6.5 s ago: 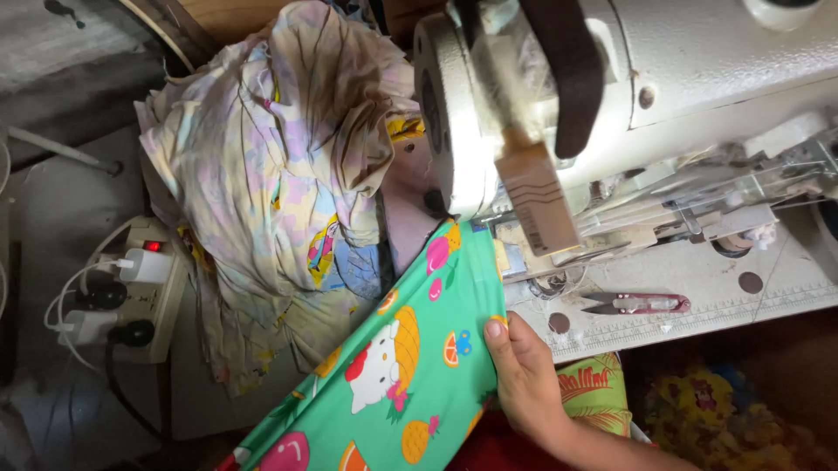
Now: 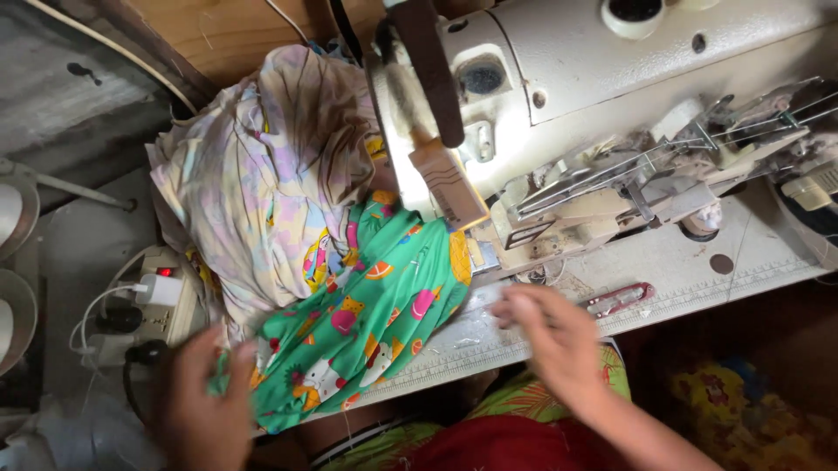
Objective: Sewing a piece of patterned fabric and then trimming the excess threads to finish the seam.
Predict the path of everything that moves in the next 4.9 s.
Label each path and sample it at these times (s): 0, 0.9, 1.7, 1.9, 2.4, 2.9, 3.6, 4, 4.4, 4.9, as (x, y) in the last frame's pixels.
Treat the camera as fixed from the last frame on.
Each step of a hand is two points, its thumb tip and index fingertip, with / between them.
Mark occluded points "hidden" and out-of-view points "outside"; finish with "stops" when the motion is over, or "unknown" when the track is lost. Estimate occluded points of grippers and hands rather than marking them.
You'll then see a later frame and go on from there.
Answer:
green patterned garment: hidden (346, 322) (286, 373) (279, 362) (285, 378) (277, 386) (262, 395) (261, 390) (273, 385) (273, 385)
red-handled thread snips: (615, 301) (615, 301) (451, 305) (437, 305) (480, 361) (483, 372) (476, 353) (475, 357) (473, 369) (464, 364)
right hand: (522, 297)/(509, 296) (792, 323)/(756, 302) (445, 317)/(445, 295) (432, 319)/(435, 300) (446, 385)/(447, 373) (481, 374)/(459, 378) (435, 378)/(452, 379) (443, 365)/(437, 361) (462, 384)/(464, 361) (447, 382)/(455, 357)

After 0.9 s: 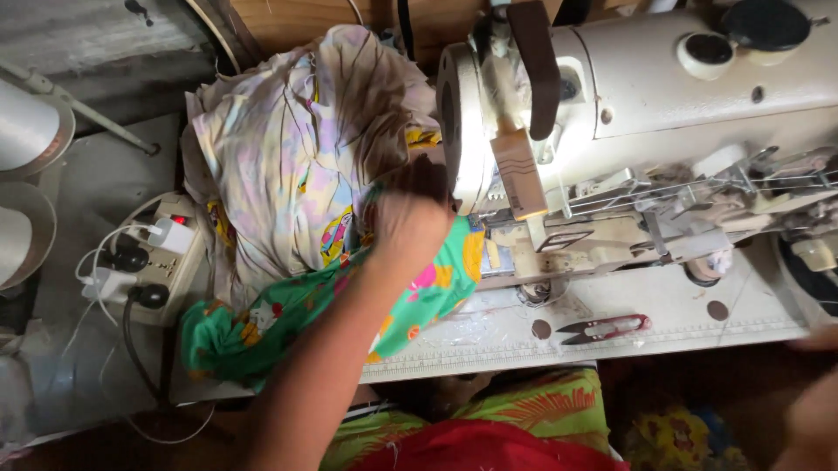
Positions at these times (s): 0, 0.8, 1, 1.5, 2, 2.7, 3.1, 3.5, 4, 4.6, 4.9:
green patterned garment: (354, 301) (302, 334) (299, 322) (304, 337) (298, 343) (286, 348) (280, 345) (291, 342) stops
red-handled thread snips: (605, 328) (460, 302) (447, 300) (480, 359) (482, 370) (480, 351) (474, 355) (470, 367) (463, 361) (485, 382) (502, 336)
left hand: (443, 202)/(433, 196) (417, 316)/(410, 299) (416, 313)/(415, 298) (419, 358)/(416, 375) (419, 375)/(422, 387) (422, 366)/(451, 352) (412, 346)/(416, 323) (398, 339)/(409, 305) (410, 351)/(416, 311) (415, 349)/(427, 314) (413, 345)/(427, 311)
right hand: (775, 376)/(744, 351) (456, 311)/(460, 290) (444, 310)/(450, 293) (447, 376)/(450, 365) (483, 370)/(463, 370) (441, 366)/(454, 371) (445, 357)/(440, 352) (461, 378)/(465, 357) (446, 374)/(457, 352) (442, 391)/(456, 351) (468, 347)/(472, 327)

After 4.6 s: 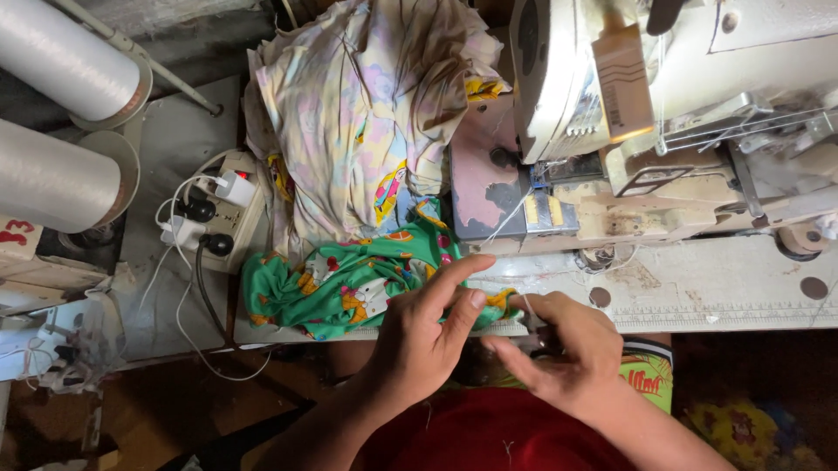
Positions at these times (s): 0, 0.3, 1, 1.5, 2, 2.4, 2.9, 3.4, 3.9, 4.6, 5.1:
green patterned garment: (356, 277) (356, 277) (356, 277) (381, 297) (371, 294) (385, 387) (319, 283) (322, 288) (354, 313) (325, 317) (344, 292)
red-handled thread snips: (545, 339) (562, 297) (629, 290) (671, 285) (671, 285) (671, 285) (671, 285) (671, 285) (671, 285) (671, 285) (650, 283)
left hand: (477, 296)/(489, 263) (473, 293)/(488, 261) (475, 299)/(488, 265) (454, 389)/(448, 397) (245, 289)/(245, 305) (366, 437)/(371, 419) (229, 203)/(201, 184) (398, 370)/(407, 364) (378, 331)/(359, 349) (442, 336)/(429, 342) (431, 300)/(437, 315)
right hand: (500, 343)/(516, 305) (526, 304)/(530, 285) (538, 305)/(538, 298) (566, 349)/(574, 319) (528, 356)/(526, 326) (521, 417)/(506, 378) (537, 349)/(531, 338) (434, 375)/(435, 340) (472, 347)/(465, 336) (423, 287)/(424, 284) (646, 298)/(644, 269)

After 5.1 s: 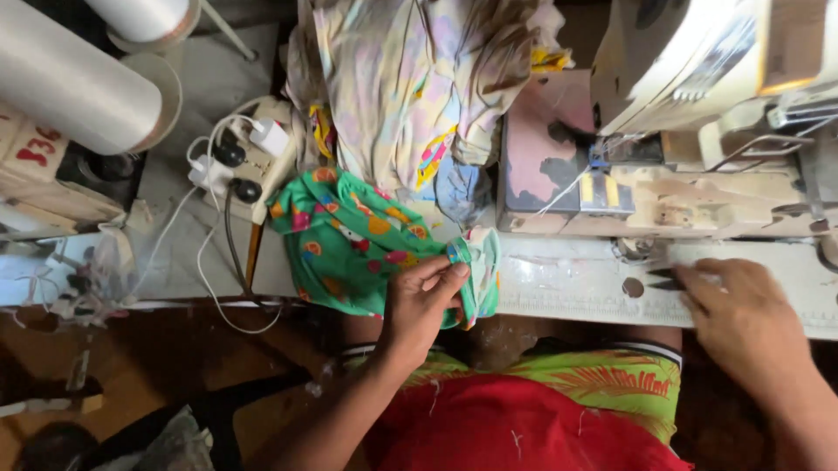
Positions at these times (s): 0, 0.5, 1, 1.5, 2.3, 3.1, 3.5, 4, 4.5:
red-handled thread snips: (681, 279) (548, 324) (516, 324) (515, 328) (543, 329) (551, 323) (549, 331) (535, 325) (555, 325)
left hand: (466, 268)/(468, 285) (458, 294)/(460, 275) (464, 304)/(457, 264) (469, 308)/(461, 269) (489, 323)/(486, 289) (504, 332)/(512, 301) (492, 313)/(483, 298) (499, 322)/(485, 307) (512, 323)/(500, 310)
right hand: (673, 294)/(675, 265) (546, 337)/(542, 302) (506, 338)/(506, 318) (502, 339)/(507, 322) (515, 330)/(521, 322) (524, 320)/(528, 318) (520, 332)/(527, 322) (517, 334)/(531, 315) (525, 319)/(534, 325)

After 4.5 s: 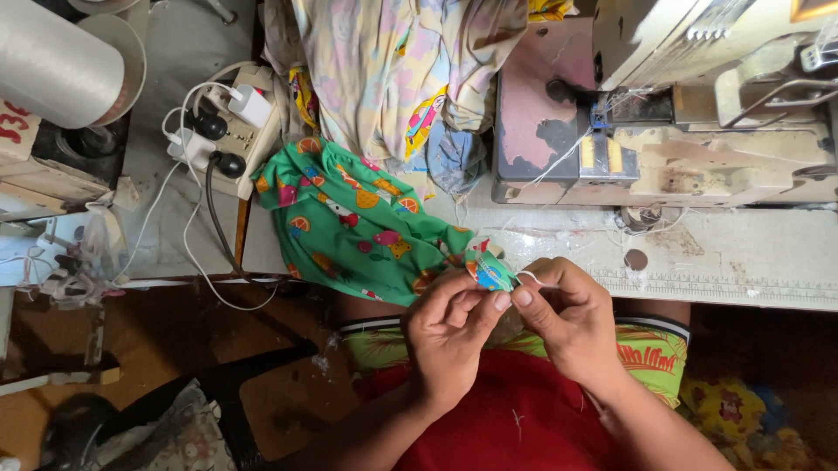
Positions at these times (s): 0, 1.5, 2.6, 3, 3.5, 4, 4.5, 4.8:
green patterned garment: (367, 225) (372, 228) (368, 228) (368, 229) (372, 235) (364, 229) (357, 228) (409, 169)
red-handled thread snips: (549, 300) (561, 337) (535, 322) (536, 319) (555, 311) (533, 366) (519, 367) (534, 301)
left hand: (502, 299)/(490, 285) (497, 305)/(479, 266) (502, 316)/(489, 273) (504, 316)/(495, 282) (519, 320)/(507, 283) (465, 302)/(470, 310) (433, 303)/(439, 301) (363, 187)/(368, 182)
right hand: (518, 294)/(528, 300) (529, 336)/(535, 335) (519, 331)/(530, 310) (525, 321)/(540, 311) (524, 308)/(531, 307) (494, 365)/(506, 355) (476, 361)/(488, 352) (465, 299)/(488, 279)

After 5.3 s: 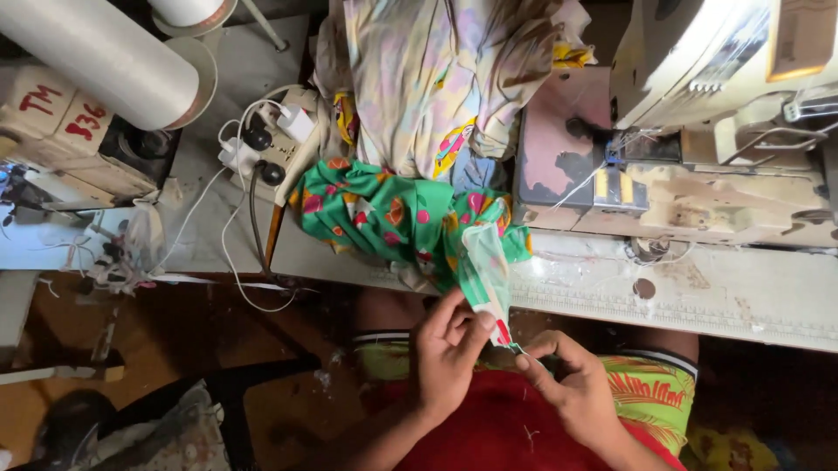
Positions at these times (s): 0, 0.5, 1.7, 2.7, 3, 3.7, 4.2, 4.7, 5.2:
red-handled thread snips: (553, 365) (558, 355) (554, 337) (537, 325) (540, 327) (521, 396) (537, 390) (570, 347) (557, 341)
left hand: (487, 315)/(484, 291) (490, 314)/(487, 276) (500, 324)/(498, 300) (506, 330)/(503, 303) (519, 330)/(511, 310) (464, 343)/(452, 353) (463, 342)/(459, 329) (519, 313)/(503, 263) (519, 327)/(505, 280)
right hand: (520, 358)/(528, 366) (526, 347)/(534, 350) (523, 339)/(531, 335) (523, 337)/(534, 320) (523, 334)/(535, 322) (490, 391)/(512, 391) (501, 391)/(514, 389) (544, 347)/(550, 345) (532, 349)/(545, 332)

